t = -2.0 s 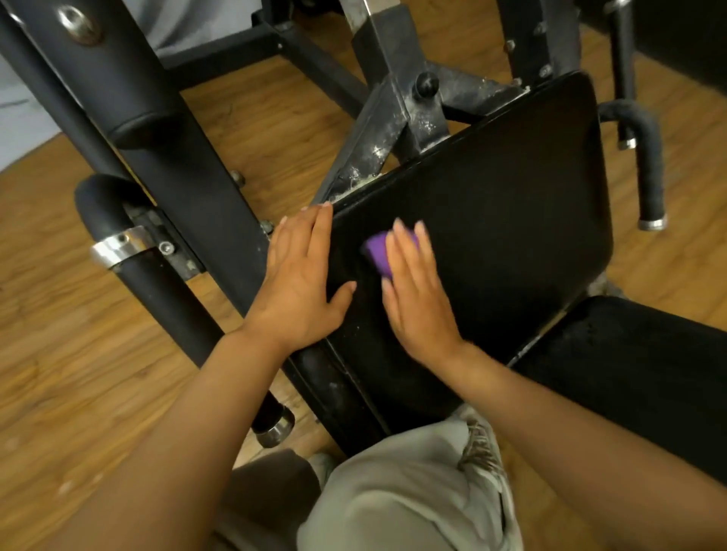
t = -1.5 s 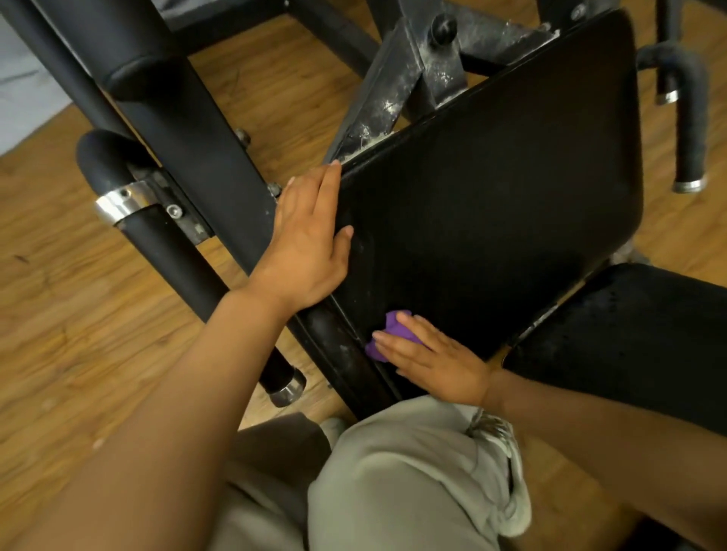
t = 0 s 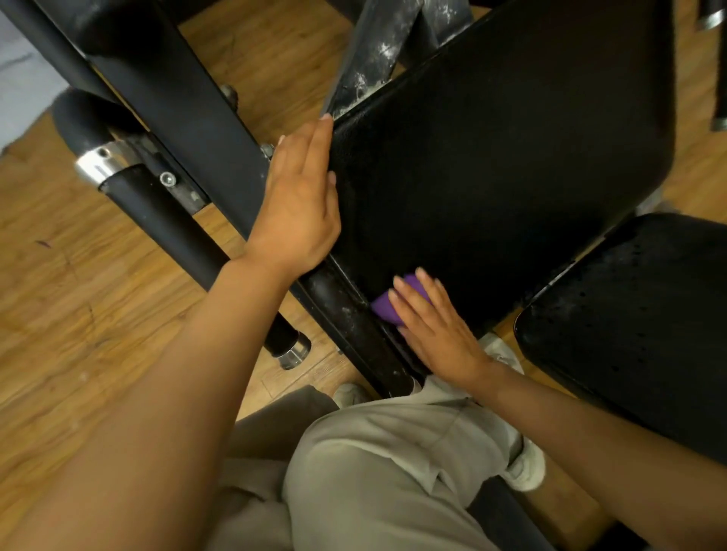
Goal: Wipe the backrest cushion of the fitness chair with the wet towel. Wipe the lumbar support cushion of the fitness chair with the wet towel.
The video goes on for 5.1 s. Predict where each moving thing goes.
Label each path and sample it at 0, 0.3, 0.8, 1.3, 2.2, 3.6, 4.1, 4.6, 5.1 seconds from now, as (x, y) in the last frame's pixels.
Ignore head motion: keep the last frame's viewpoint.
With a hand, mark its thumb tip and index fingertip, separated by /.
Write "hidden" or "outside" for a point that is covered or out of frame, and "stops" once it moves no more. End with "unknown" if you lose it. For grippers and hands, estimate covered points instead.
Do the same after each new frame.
purple towel: (399, 299) (373, 153) (338, 196) (367, 240) (323, 127) (390, 294) (417, 167) outside hidden
left hand: (327, 176)/(323, 119) (327, 171)/(322, 116) (275, 213)/(263, 159) (234, 224)/(233, 195) (235, 221)/(240, 203) (242, 391)/(216, 319) (368, 183)/(356, 128) (700, 28)/outside unknown
right hand: (401, 321)/(391, 282) (367, 179)/(373, 133) (355, 222)/(325, 186) (396, 273)/(342, 250) (325, 182)/(314, 128) (409, 296)/(354, 261) (432, 152)/(400, 131) outside/(695, 115) unknown

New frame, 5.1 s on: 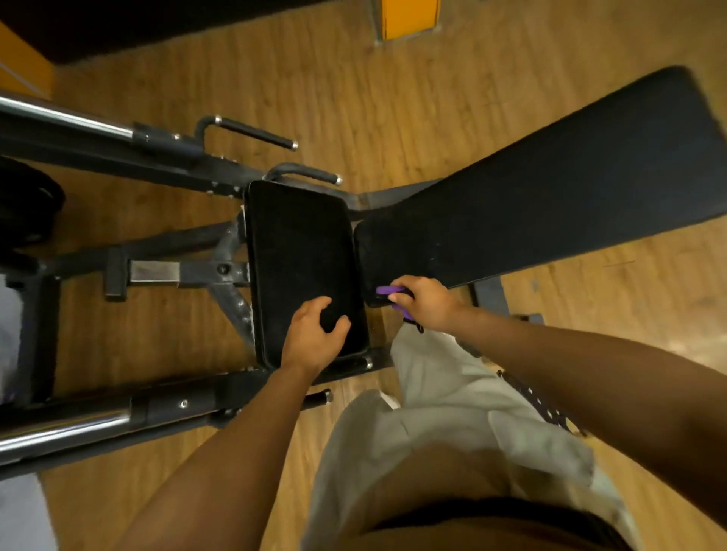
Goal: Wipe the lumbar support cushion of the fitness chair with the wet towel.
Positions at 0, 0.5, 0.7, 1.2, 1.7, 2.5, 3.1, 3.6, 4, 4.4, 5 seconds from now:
purple towel: (396, 298) (433, 396) (479, 462) outside outside outside outside outside outside outside outside
left hand: (343, 315)/(328, 295) (406, 385)/(404, 353) (447, 432)/(446, 400) (641, 550)/(641, 509) outside outside outside outside outside outside outside
right hand: (392, 294)/(390, 289) (431, 389)/(430, 388) (485, 460)/(482, 450) outside outside outside outside outside outside outside outside

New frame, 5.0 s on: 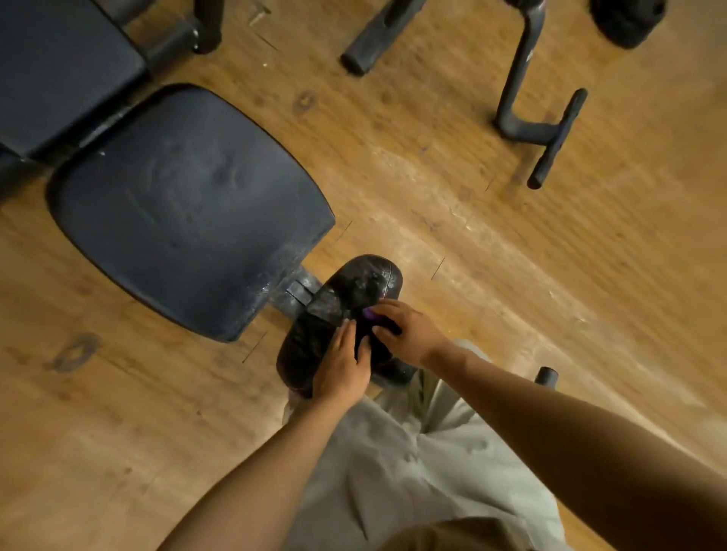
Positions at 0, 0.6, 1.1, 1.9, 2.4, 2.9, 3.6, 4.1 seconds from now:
purple towel: (375, 316) (365, 295) (365, 274) (365, 263) (346, 274) (329, 275) (342, 291) (313, 292)
left hand: (366, 337)/(352, 316) (356, 333)/(348, 317) (356, 327)/(346, 314) (361, 314)/(347, 305) stops
right hand: (377, 327)/(369, 309) (367, 302)/(359, 285) (371, 289)/(358, 281) (377, 278)/(362, 268) (359, 277)/(347, 275) (335, 276)/(325, 273) (360, 298)/(340, 294) (323, 294)/(312, 290)

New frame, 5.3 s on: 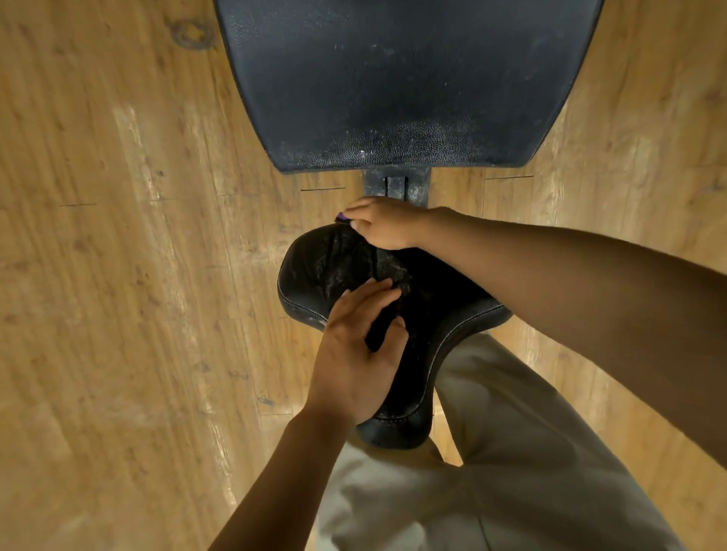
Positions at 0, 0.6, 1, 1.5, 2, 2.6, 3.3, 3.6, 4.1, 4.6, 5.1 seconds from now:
purple towel: (345, 217) (390, 224) (400, 254) (367, 218) (382, 228) (363, 261) (362, 308) (361, 327) (346, 268) (336, 230) (327, 266)
left hand: (396, 317)/(402, 287) (399, 317)/(402, 286) (394, 313)/(393, 285) (384, 314)/(383, 287) (367, 307)/(355, 271) (316, 295)/(323, 257) (314, 293)/(322, 259) (313, 292)/(322, 258) (312, 289)/(322, 261) (311, 286)/(317, 259) (303, 293)/(292, 261)
right hand: (354, 217)/(344, 206) (403, 238)/(389, 219) (419, 275)/(395, 254) (379, 230)/(368, 209) (393, 239)/(383, 222) (366, 272)/(366, 252) (358, 316)/(366, 297) (349, 370)/(357, 327) (351, 258)/(361, 232) (343, 241)/(345, 220) (345, 290)/(320, 266)

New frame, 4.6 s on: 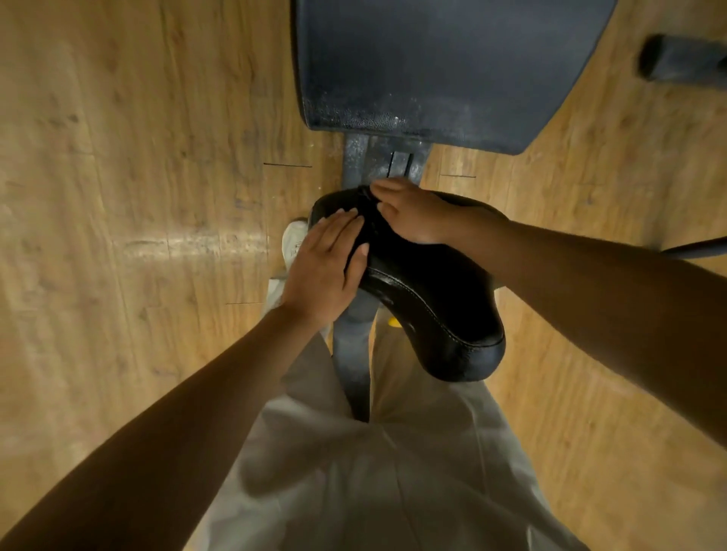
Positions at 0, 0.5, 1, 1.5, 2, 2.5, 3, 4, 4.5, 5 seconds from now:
purple towel: (368, 192) (382, 221) (370, 207) (335, 188) (328, 194) (359, 187) (315, 201) (341, 245) (372, 256) (398, 237)
left hand: (362, 242)/(356, 218) (352, 248)/(330, 218) (350, 248)/(329, 221) (350, 247)/(331, 221) (349, 247)/(330, 222) (349, 247)/(327, 223) (351, 252)/(314, 222) (368, 273)/(309, 227) (366, 274)/(311, 218) (367, 272)/(325, 221)
right hand: (380, 202)/(373, 184) (402, 244)/(372, 222) (387, 232)/(361, 208) (347, 203)/(331, 187) (346, 194)/(329, 190) (375, 190)/(358, 182) (324, 194)/(311, 193) (370, 258)/(334, 262) (397, 277)/(361, 266) (410, 272)/(384, 242)

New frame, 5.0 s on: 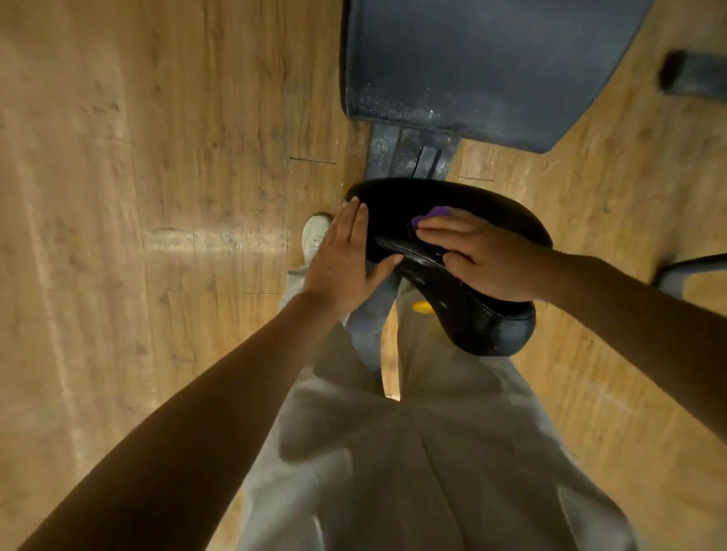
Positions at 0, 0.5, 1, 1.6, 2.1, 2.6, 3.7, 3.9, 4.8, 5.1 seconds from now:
purple towel: (431, 219) (510, 223) (532, 269) (533, 287) (556, 268) hidden (540, 206) (552, 241) (556, 301) (477, 329)
left hand: (400, 252)/(359, 204) (431, 244)/(406, 205) (503, 275)/(487, 241) (519, 278)/(504, 245) (511, 272)/(511, 242) (514, 262)/(509, 239) (523, 268)/(514, 243) (525, 269)/(510, 245) (511, 269)/(513, 247) (497, 271)/(504, 247)
right hand: (441, 251)/(417, 224) (510, 246)/(503, 219) (537, 296)/(532, 262) (521, 312)/(528, 278) (532, 258)/(551, 259) (550, 212)/(524, 215) (540, 222)/(524, 208) (530, 253)/(539, 231) (548, 329)/(561, 294) (426, 332)/(497, 320)

